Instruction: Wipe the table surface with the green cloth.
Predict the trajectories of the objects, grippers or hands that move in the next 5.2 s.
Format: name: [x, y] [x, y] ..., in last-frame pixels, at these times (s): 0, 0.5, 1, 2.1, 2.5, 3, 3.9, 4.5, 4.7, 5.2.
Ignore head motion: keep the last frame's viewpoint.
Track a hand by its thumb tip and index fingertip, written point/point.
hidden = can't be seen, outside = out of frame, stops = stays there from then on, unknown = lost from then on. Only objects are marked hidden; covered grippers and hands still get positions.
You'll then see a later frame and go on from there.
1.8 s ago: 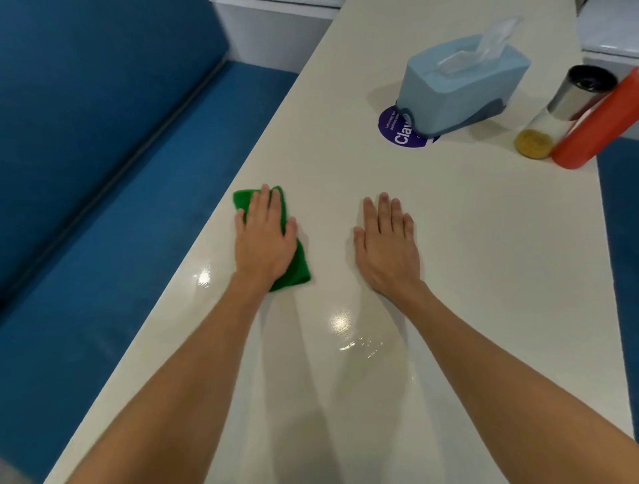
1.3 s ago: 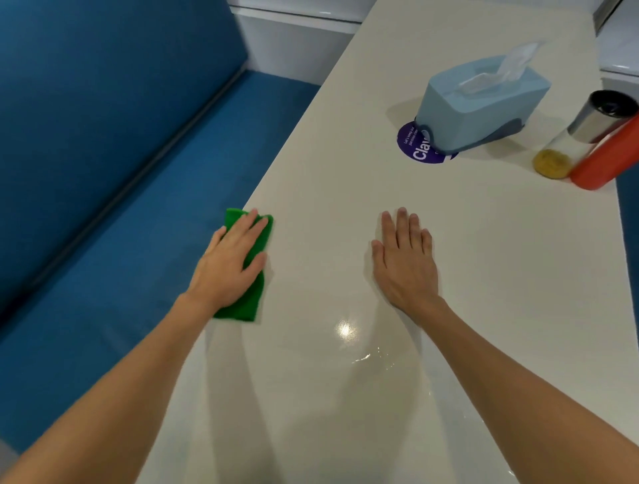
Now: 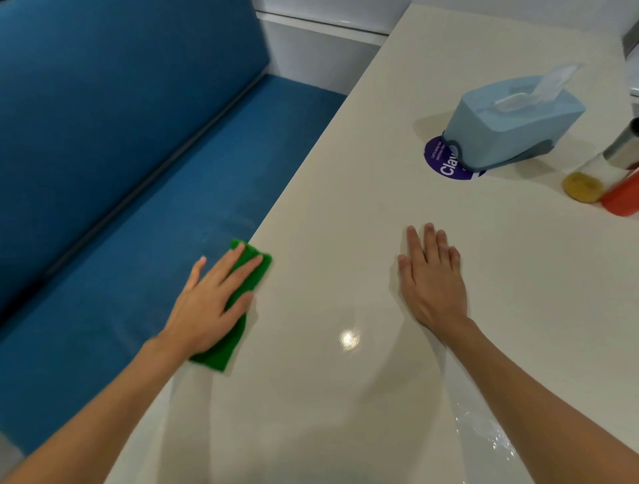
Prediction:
green cleaning cloth: [229, 305] [306, 309] [340, 247] [359, 333] [382, 281] [358, 302] [370, 319] [390, 330] [377, 272] [303, 384]
left hand: [249, 290]/[256, 257] [323, 303]/[335, 270] [360, 237]/[351, 209] [377, 327]/[385, 289] [405, 270]/[390, 237] [379, 291]/[375, 254] [395, 303]/[374, 267] [217, 389]/[213, 357] [197, 404]/[177, 368] [194, 403]/[174, 367]
right hand: [407, 257]/[415, 230] [407, 259]/[414, 230] [406, 252]/[413, 225] [482, 277]/[489, 247] [481, 278]/[489, 247] [484, 277]/[490, 247] [432, 268]/[438, 242] [357, 324]/[369, 285] [350, 264]/[370, 236] [289, 392]/[262, 356]

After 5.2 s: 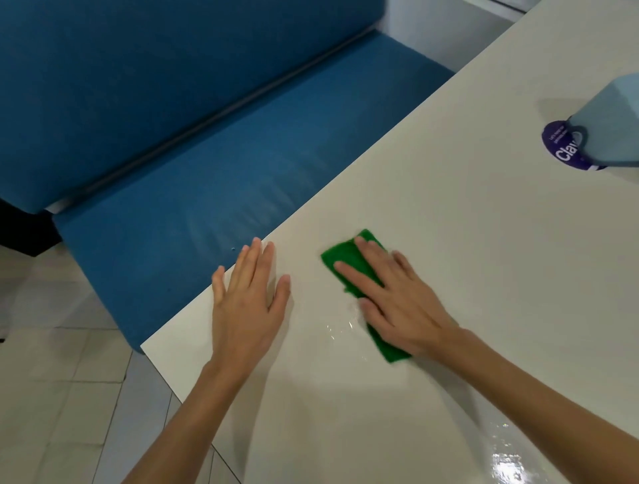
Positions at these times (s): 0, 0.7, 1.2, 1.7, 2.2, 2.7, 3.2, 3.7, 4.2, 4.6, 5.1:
green cleaning cloth: [376, 295] [346, 291] [310, 247] [380, 215] [371, 290] [264, 341] [251, 285] [296, 292] [303, 379] [313, 300] [375, 291]
left hand: [283, 277]/[268, 246] [252, 281]/[244, 255] [231, 294]/[225, 265] [229, 291]/[225, 263] [231, 293]/[226, 264] [171, 321]/[179, 307] [124, 308]/[177, 302] [110, 308]/[152, 296] [209, 326]/[202, 293] [221, 330]/[209, 298] [226, 328]/[215, 296]
right hand: [363, 297]/[344, 262] [332, 296]/[303, 264] [282, 239]/[276, 212] [357, 203]/[364, 176] [349, 286]/[332, 255] [229, 346]/[219, 311] [216, 285]/[215, 252] [268, 292]/[251, 262] [271, 388]/[248, 355] [280, 298]/[275, 263] [345, 287]/[332, 255]

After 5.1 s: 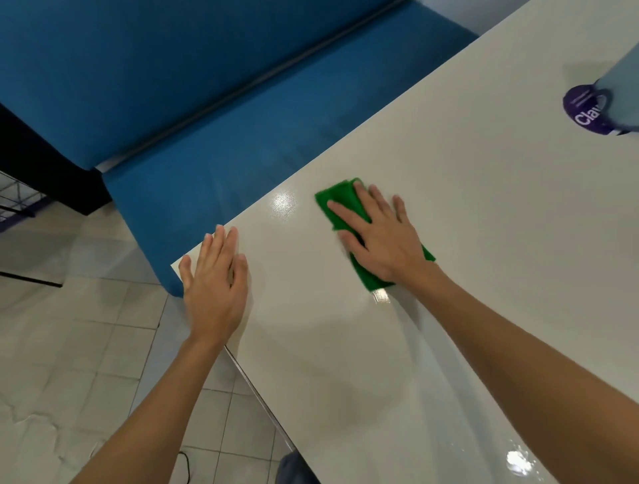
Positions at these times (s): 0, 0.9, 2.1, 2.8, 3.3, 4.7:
green cleaning cloth: [371, 234] [372, 189] [427, 206] [475, 252] [384, 328] [365, 258]
left hand: [238, 254]/[230, 228] [239, 254]/[232, 229] [292, 266]/[274, 233] [295, 266]/[276, 233] [295, 269]/[275, 236] [282, 261]/[276, 234]
right hand: [344, 228]/[335, 201] [349, 180]/[351, 155] [407, 196]/[398, 172] [454, 239]/[443, 212] [358, 318]/[348, 285] [344, 248]/[346, 218]

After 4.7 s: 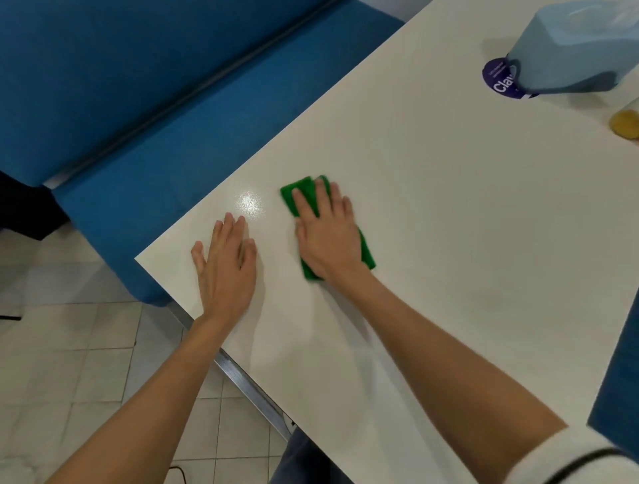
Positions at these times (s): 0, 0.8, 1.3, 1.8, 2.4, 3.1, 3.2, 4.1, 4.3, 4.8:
green cleaning cloth: [324, 229] [305, 195] [283, 178] [224, 325] [270, 336] [332, 297] [330, 324] [452, 207] [467, 150] [380, 292]
left hand: [245, 240]/[237, 216] [172, 249]/[168, 237] [139, 244]/[151, 236] [109, 259]/[119, 248] [200, 257]/[196, 233] [254, 269]/[245, 239] [257, 269]/[248, 239] [301, 219]/[281, 197] [307, 222]/[287, 198] [308, 222]/[289, 199]
right hand: [303, 221]/[302, 194] [283, 185]/[284, 159] [260, 169]/[257, 145] [190, 333]/[167, 311] [234, 341]/[218, 314] [306, 291]/[295, 262] [303, 325]/[284, 299] [430, 204]/[409, 185] [450, 139]/[442, 121] [356, 295]/[333, 271]

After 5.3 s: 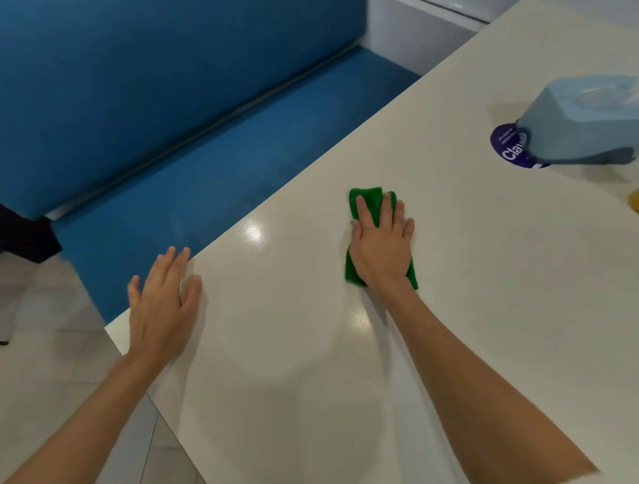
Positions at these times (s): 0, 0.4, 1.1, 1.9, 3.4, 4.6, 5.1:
green cleaning cloth: [378, 239] [261, 340] [232, 292] [287, 297] [482, 362] [452, 334] [432, 328]
left hand: [191, 277]/[183, 253] [176, 263]/[188, 276] [205, 263]/[211, 246] [322, 294]/[310, 249] [524, 383]/[551, 352] [510, 343]/[508, 310] [484, 339]/[485, 306]
right hand: [358, 223]/[364, 199] [231, 345]/[211, 326] [233, 266]/[229, 238] [488, 363]/[468, 333] [587, 396]/[601, 363] [581, 398]/[588, 363] [583, 399]/[593, 364]

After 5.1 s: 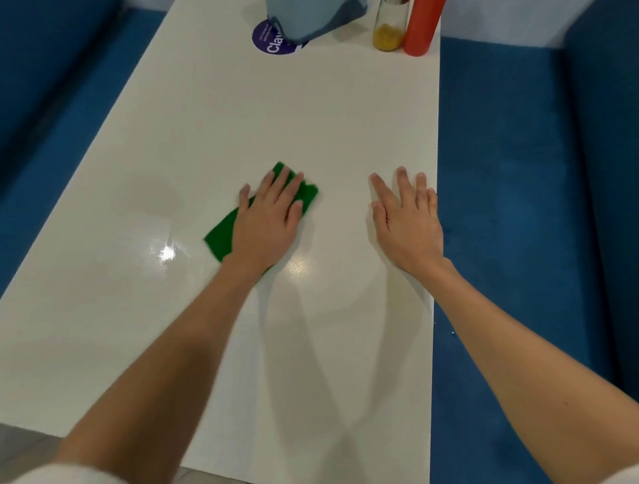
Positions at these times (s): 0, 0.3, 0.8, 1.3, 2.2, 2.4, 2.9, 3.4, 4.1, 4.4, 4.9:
green cleaning cloth: [262, 219] [297, 278] [255, 236] [227, 221] [312, 257] [308, 273] [341, 224] [400, 223] [408, 214] [399, 251] [402, 244]
left hand: [295, 202]/[295, 179] [335, 283]/[347, 252] [290, 224]/[289, 198] [256, 194]/[245, 169] [353, 265]/[363, 233] [307, 232]/[322, 212] [262, 227]/[272, 203] [280, 250]/[277, 215] [286, 253]/[279, 218] [286, 249]/[280, 214] [257, 274]/[252, 238]
right hand: [380, 202]/[380, 175] [380, 204]/[379, 177] [380, 204]/[378, 177] [378, 202]/[378, 175] [384, 200]/[382, 175] [351, 206]/[355, 172] [303, 237]/[304, 205] [371, 213]/[375, 193] [383, 203]/[385, 174] [366, 262]/[373, 219] [381, 243]/[391, 211]

